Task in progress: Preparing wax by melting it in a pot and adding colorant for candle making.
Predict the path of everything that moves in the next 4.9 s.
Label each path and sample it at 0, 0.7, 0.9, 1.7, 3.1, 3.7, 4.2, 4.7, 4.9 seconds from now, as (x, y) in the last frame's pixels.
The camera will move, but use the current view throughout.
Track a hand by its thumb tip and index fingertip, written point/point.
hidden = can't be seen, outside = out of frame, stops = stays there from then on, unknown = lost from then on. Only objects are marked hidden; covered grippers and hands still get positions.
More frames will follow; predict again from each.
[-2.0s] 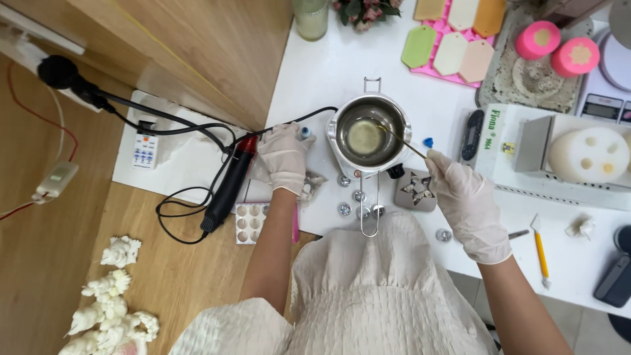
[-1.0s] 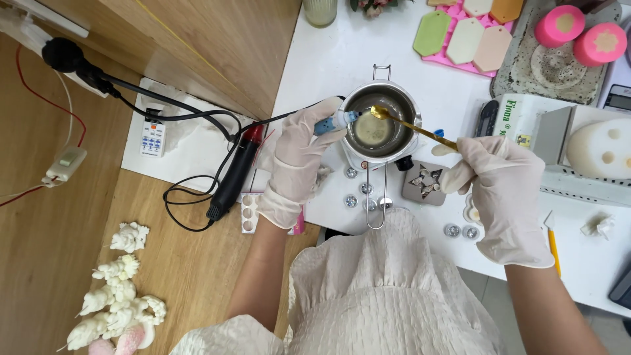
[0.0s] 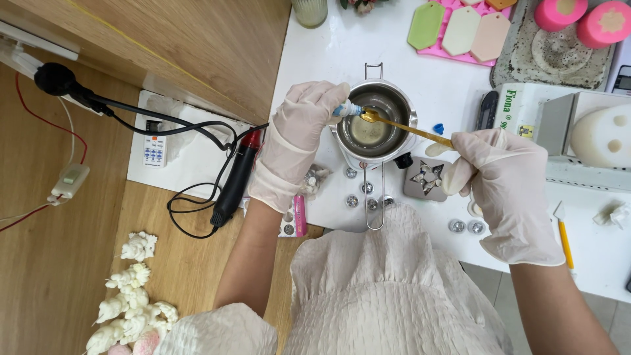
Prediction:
small blue dye bottle: (342, 110) (341, 110) (342, 110) (341, 110) (303, 130) stops
long gold spoon: (410, 129) (410, 129) (410, 129) (411, 129) (388, 129) (388, 130) (390, 135) (395, 121) (387, 132)
left hand: (329, 114)/(347, 90) (328, 113)/(345, 90) (328, 112)/(344, 91) (324, 114)/(340, 89) (303, 136)/(304, 125) (326, 178)/(312, 169) (375, 221)/(381, 206) (386, 217)/(369, 212) (387, 218)/(368, 211)
right hand: (457, 137)/(457, 150) (459, 136)/(460, 151) (460, 136)/(459, 151) (462, 135)/(464, 151) (415, 125)/(415, 138) (416, 125)/(415, 138) (415, 130)/(415, 143) (422, 116)/(421, 130) (412, 128)/(412, 139)

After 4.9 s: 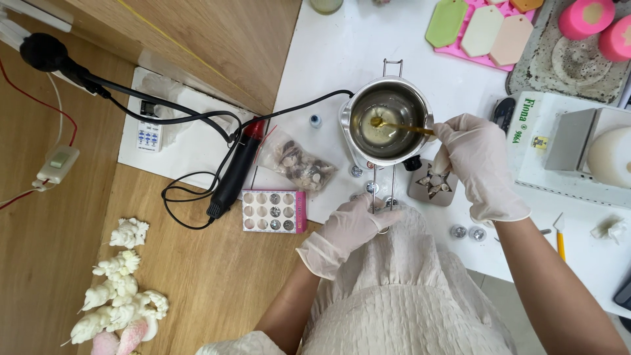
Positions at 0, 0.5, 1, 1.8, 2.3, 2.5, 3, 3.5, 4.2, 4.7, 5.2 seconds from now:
long gold spoon: (408, 128) (405, 132) (411, 124) (412, 122) (416, 121) (428, 109) (423, 114) (433, 115) (419, 115) (419, 128) (436, 123)
steel melting pot with wire handle: (387, 120) (388, 120) (389, 118) (392, 116) (388, 117) (388, 118) (395, 117) (399, 121) (396, 117) (393, 116) (401, 118)
left hand: (398, 216)/(377, 207) (398, 210)/(392, 211) (399, 204)/(399, 207) (403, 202)/(403, 208) (400, 189)/(412, 196) (405, 184)/(416, 200) (399, 182)/(397, 206) stops
right hand: (436, 126)/(434, 137) (431, 128)/(429, 143) (438, 124)/(434, 135) (437, 126)/(438, 136) (444, 125)/(442, 137) (458, 114)/(458, 123) (450, 119)/(453, 124) (466, 119)/(469, 119) (448, 127)/(453, 124) (449, 131)/(454, 128) (467, 135)/(471, 136)

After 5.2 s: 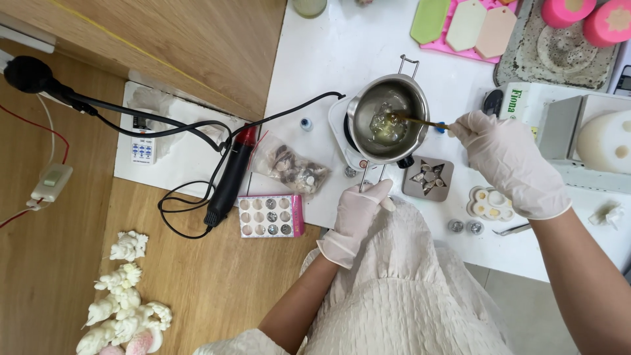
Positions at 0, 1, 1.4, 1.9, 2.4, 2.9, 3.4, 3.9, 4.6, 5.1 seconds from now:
long gold spoon: (424, 122) (422, 131) (415, 135) (418, 123) (409, 134) (419, 123) (418, 126) (409, 127) (403, 128) (413, 114)
right hand: (455, 132)/(460, 133) (461, 139)/(457, 152) (441, 147)/(444, 146) (445, 136)/(451, 139) (434, 142)/(441, 140) (445, 135)/(454, 136) (443, 135)/(454, 138) (433, 136)/(441, 135) (424, 128)/(438, 127) (443, 109)/(445, 111)

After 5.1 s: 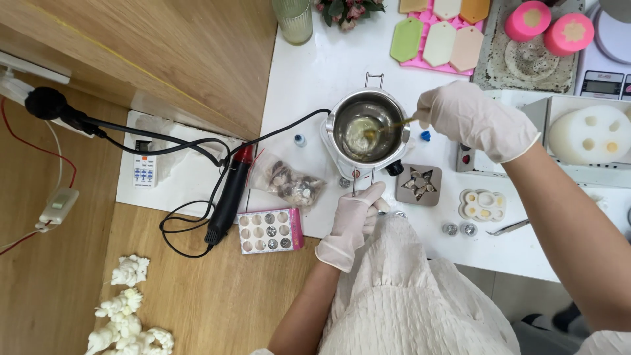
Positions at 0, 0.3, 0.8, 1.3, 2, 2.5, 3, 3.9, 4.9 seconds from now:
left hand: (380, 186)/(380, 206) (383, 185)/(380, 203) (384, 189)/(389, 200) (384, 191)/(386, 195) (391, 195)/(396, 198) (395, 197)/(399, 200) (396, 198)/(397, 202) (389, 190)/(401, 196) (390, 191)/(401, 196)
right hand: (422, 118)/(425, 121) (412, 117)/(415, 119) (409, 127)/(416, 130) (425, 121)/(423, 124) (415, 118)/(425, 119) (412, 134)/(415, 130) (418, 112)/(423, 111) (412, 124)/(423, 124) (409, 126)/(416, 125)

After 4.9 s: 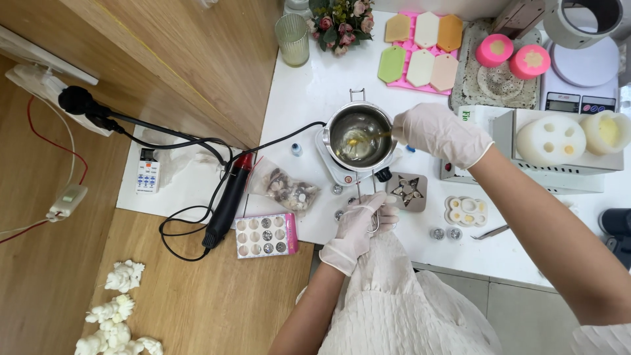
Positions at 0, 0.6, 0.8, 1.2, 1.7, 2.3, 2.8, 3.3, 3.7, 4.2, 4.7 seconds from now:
long gold spoon: (378, 136) (372, 132) (387, 148) (377, 127) (380, 134) (378, 147) (380, 145) (379, 143) (378, 130) (399, 133) (397, 139)
left hand: (380, 195)/(391, 200) (378, 190)/(388, 197) (378, 188)/(389, 196) (377, 188)/(388, 198) (378, 190)/(389, 199) (377, 190)/(387, 200) (378, 191)/(388, 200) (372, 190)/(385, 200) (378, 191)/(386, 198) (377, 193)/(380, 200) (375, 193)/(377, 200)
right hand: (395, 134)/(401, 135) (388, 136)/(395, 136) (401, 148)/(403, 147) (401, 135)/(399, 136) (396, 141)/(402, 140) (398, 147)/(406, 151) (399, 141)/(407, 148) (401, 137)/(406, 143) (391, 133)/(401, 134) (411, 135)/(420, 141) (416, 144)/(420, 149)

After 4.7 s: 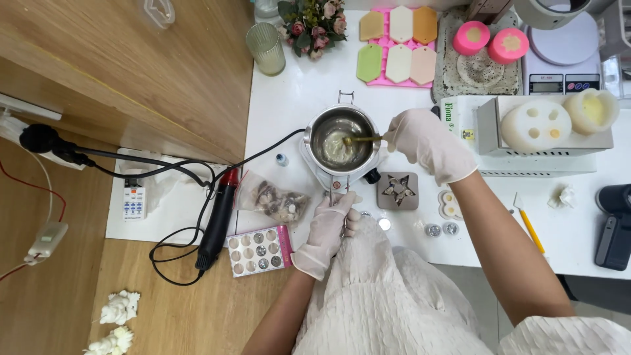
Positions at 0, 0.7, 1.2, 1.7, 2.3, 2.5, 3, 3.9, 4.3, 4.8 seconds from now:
long gold spoon: (369, 139) (374, 143) (373, 132) (373, 130) (365, 146) (366, 130) (368, 127) (383, 137) (374, 146) (383, 136)
steel melting pot with wire handle: (342, 140) (349, 142) (350, 140) (349, 140) (349, 142) (348, 141) (350, 142) (353, 144) stops
left hand: (351, 195)/(355, 201) (351, 197)/(349, 203) (351, 197)/(350, 202) (349, 196)/(348, 202) (351, 198)/(352, 204) (350, 199)/(351, 204) (350, 200)/(349, 202) (354, 213)/(357, 203) (351, 208)/(353, 202) (349, 213)/(352, 201)
right hand: (388, 143)/(392, 148) (394, 143)/(399, 151) (395, 136)/(395, 145) (390, 132)/(393, 140) (382, 148)/(381, 148) (384, 132)/(387, 136) (385, 130)/(390, 134) (405, 136)/(405, 135) (393, 146)/(396, 143) (401, 138)/(408, 140)

